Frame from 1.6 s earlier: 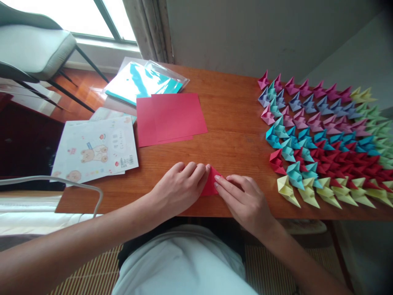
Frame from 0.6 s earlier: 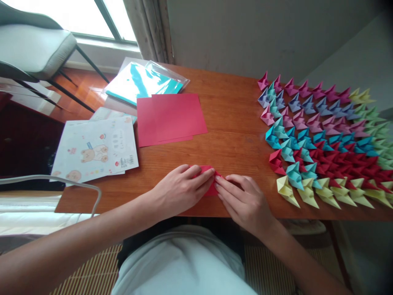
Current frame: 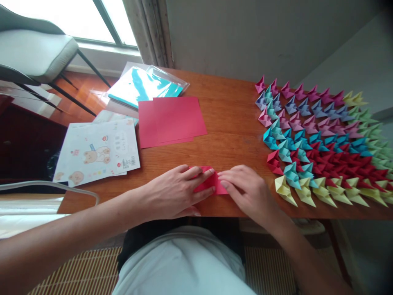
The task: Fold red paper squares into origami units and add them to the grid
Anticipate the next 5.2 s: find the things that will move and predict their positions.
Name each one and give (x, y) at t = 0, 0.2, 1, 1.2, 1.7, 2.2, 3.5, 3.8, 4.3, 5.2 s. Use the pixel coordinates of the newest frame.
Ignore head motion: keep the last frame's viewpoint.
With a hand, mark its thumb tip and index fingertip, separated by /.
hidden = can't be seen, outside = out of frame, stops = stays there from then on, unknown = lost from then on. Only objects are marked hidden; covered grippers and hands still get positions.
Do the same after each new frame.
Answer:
folded red origami paper: (212, 182) (214, 182) (216, 182) (216, 182) (216, 183) (216, 182) (209, 175) (215, 182) (214, 178) (209, 181)
left hand: (203, 213)/(216, 189) (202, 213)/(214, 189) (202, 212)/(216, 189) (202, 212)/(215, 189) (202, 212)/(215, 189) (202, 212)/(216, 189) (204, 184)/(207, 189) (205, 179)/(210, 174) (198, 176)/(204, 169) (197, 174)/(206, 166)
right hand: (223, 182)/(218, 182) (221, 168)/(222, 170) (220, 173)/(228, 173) (229, 180)/(237, 179) (238, 187)/(241, 183) (235, 192)/(238, 194) (209, 209)/(208, 203) (231, 173)/(234, 161) (229, 171)/(229, 170) (225, 187)/(214, 179)

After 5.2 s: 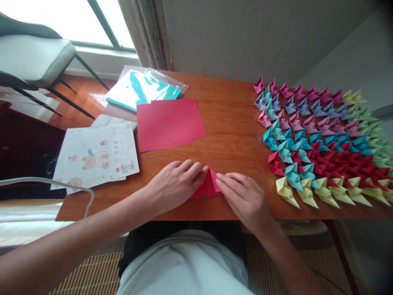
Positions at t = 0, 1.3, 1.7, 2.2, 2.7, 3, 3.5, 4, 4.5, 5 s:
folded red origami paper: (209, 184) (210, 184) (211, 183) (211, 183) (211, 184) (211, 182) (211, 182) (216, 183) stops
left hand: (197, 178)/(206, 169) (205, 187)/(206, 169) (205, 187)/(210, 181) (205, 188)/(211, 180) (205, 188)/(211, 179) (206, 191)/(212, 185) stops
right hand: (226, 190)/(214, 182) (222, 195)/(212, 189) (222, 194)/(212, 187) (223, 195)/(212, 188) (223, 194)/(211, 188) (223, 194)/(211, 188) (223, 194)/(211, 189) (213, 166)/(219, 171) (233, 183)/(240, 186) (240, 190)/(243, 194)

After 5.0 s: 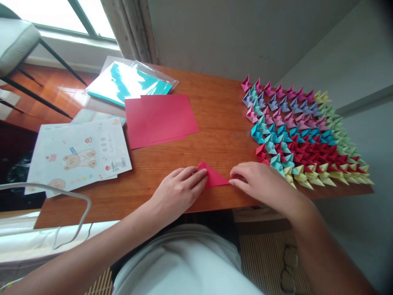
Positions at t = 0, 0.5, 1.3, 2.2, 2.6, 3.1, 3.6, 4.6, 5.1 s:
folded red origami paper: (211, 176) (211, 179) (216, 175) (217, 183) (217, 184) (219, 183) (217, 172) (218, 178) (220, 179)
left hand: (200, 185)/(206, 179) (206, 186)/(210, 172) (221, 191)/(219, 164) (220, 190)/(212, 177) (223, 191)/(214, 177) (223, 190)/(216, 178) (219, 184)/(211, 166) (222, 185)/(216, 172) (219, 184)/(216, 173)
right hand: (232, 181)/(235, 184) (225, 176)/(225, 179) (217, 179)/(220, 160) (217, 177)/(216, 165) (219, 178)/(216, 164) (221, 176)/(218, 163) (223, 174)/(217, 172) (222, 176)/(217, 178) (222, 178)/(219, 178)

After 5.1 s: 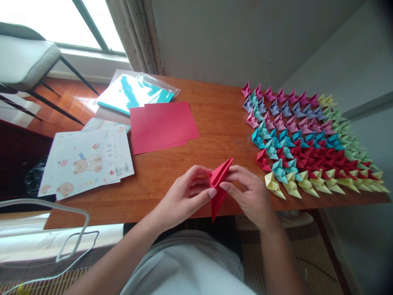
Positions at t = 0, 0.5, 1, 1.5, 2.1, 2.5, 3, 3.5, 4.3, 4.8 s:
folded red origami paper: (219, 185) (216, 177) (218, 180) (220, 179) (218, 181) (221, 181) (220, 189) (218, 195) (215, 193) (215, 193)
left hand: (217, 190)/(215, 179) (215, 191)/(213, 178) (212, 192)/(214, 179) (212, 197)/(217, 169) (211, 192)/(219, 169) (219, 195)/(223, 170) (207, 196)/(220, 173) (224, 189)/(221, 177) (218, 199)/(222, 185) (218, 197)/(222, 188)
right hand: (220, 184)/(218, 184) (223, 186)/(219, 173) (217, 186)/(213, 170) (219, 186)/(211, 179) (217, 180)/(213, 169) (219, 175)/(221, 160) (221, 181)/(215, 171) (219, 186)/(214, 173) (220, 186)/(217, 181) (221, 187)/(217, 183)

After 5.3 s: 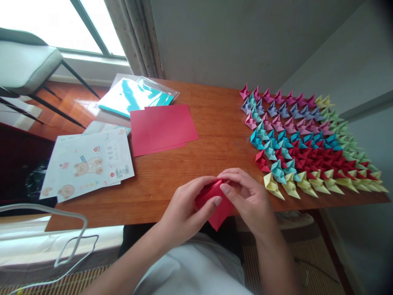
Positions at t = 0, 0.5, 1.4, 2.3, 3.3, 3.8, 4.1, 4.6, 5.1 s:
folded red origami paper: (217, 202) (221, 207) (213, 201) (211, 203) (213, 190) stops
left hand: (219, 199)/(222, 185) (216, 191)/(220, 185) (211, 187)/(212, 179) (198, 172)/(215, 178) (212, 197)/(217, 183) (212, 197)/(220, 185) (212, 198)/(220, 186) (215, 199)/(218, 188) (212, 182)/(212, 180)
right hand: (222, 186)/(217, 181) (224, 185)/(218, 182) (236, 221)/(216, 180) (221, 197)/(206, 181) (223, 191)/(220, 186) (221, 192)/(219, 189) (222, 191)/(219, 190) (222, 193)/(219, 187) (225, 187)/(221, 180)

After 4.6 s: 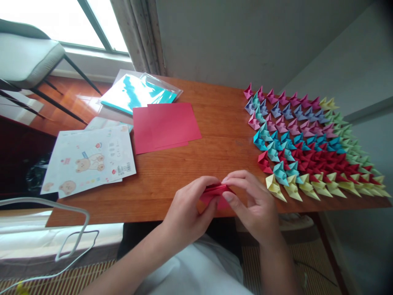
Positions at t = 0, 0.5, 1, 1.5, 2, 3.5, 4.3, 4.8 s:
folded red origami paper: (216, 195) (216, 193) (216, 193) (220, 202) (223, 200) (225, 195) (225, 193) (219, 174)
left hand: (217, 199)/(221, 188) (215, 182)/(214, 180) (219, 186)/(216, 187) (221, 195)/(217, 201) (216, 195)/(210, 207) (219, 194)/(220, 197) (222, 194)/(219, 196) (218, 179)/(214, 182)
right hand: (225, 193)/(222, 187) (228, 187)/(224, 181) (226, 187)/(222, 183) (221, 186)/(218, 186) (224, 183)/(223, 186) (228, 184)/(227, 185) (230, 174)/(228, 171) (221, 178)/(218, 181)

